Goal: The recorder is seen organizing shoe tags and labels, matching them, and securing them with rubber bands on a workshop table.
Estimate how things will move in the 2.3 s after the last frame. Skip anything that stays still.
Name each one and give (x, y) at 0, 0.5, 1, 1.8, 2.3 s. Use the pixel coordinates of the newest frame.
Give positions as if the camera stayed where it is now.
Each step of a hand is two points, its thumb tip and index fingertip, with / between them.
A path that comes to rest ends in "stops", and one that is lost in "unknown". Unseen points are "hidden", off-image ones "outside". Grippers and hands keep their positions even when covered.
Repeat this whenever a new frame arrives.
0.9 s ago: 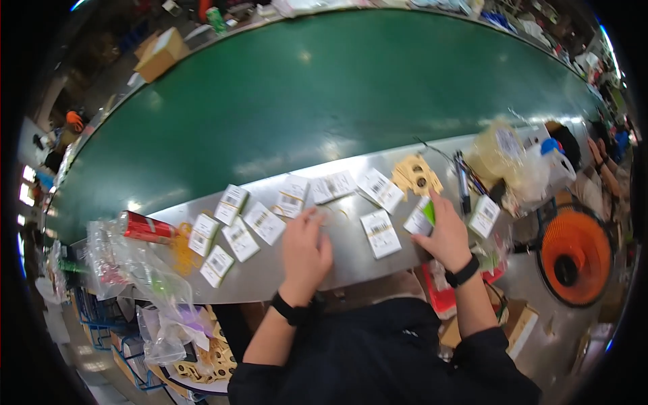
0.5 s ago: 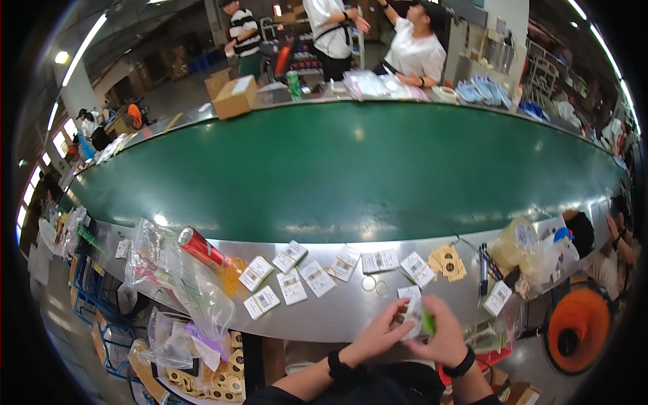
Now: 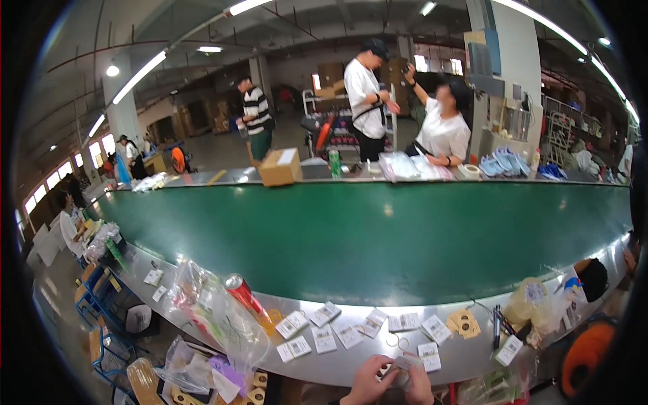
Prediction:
stack of white and green barcode tags: (405, 364) (392, 377) (390, 383) (377, 404) (385, 404)
yellow rubber band: hidden hidden hidden (366, 398) (361, 342)
left hand: (398, 372)/(394, 364) (380, 386)/(377, 385) (374, 390)/(376, 389) (365, 399)/(361, 396) (359, 347)/(359, 342)
right hand: (408, 368)/(406, 353) (390, 377)/(380, 374) (391, 385)/(379, 382) outside (385, 401)/(371, 391)

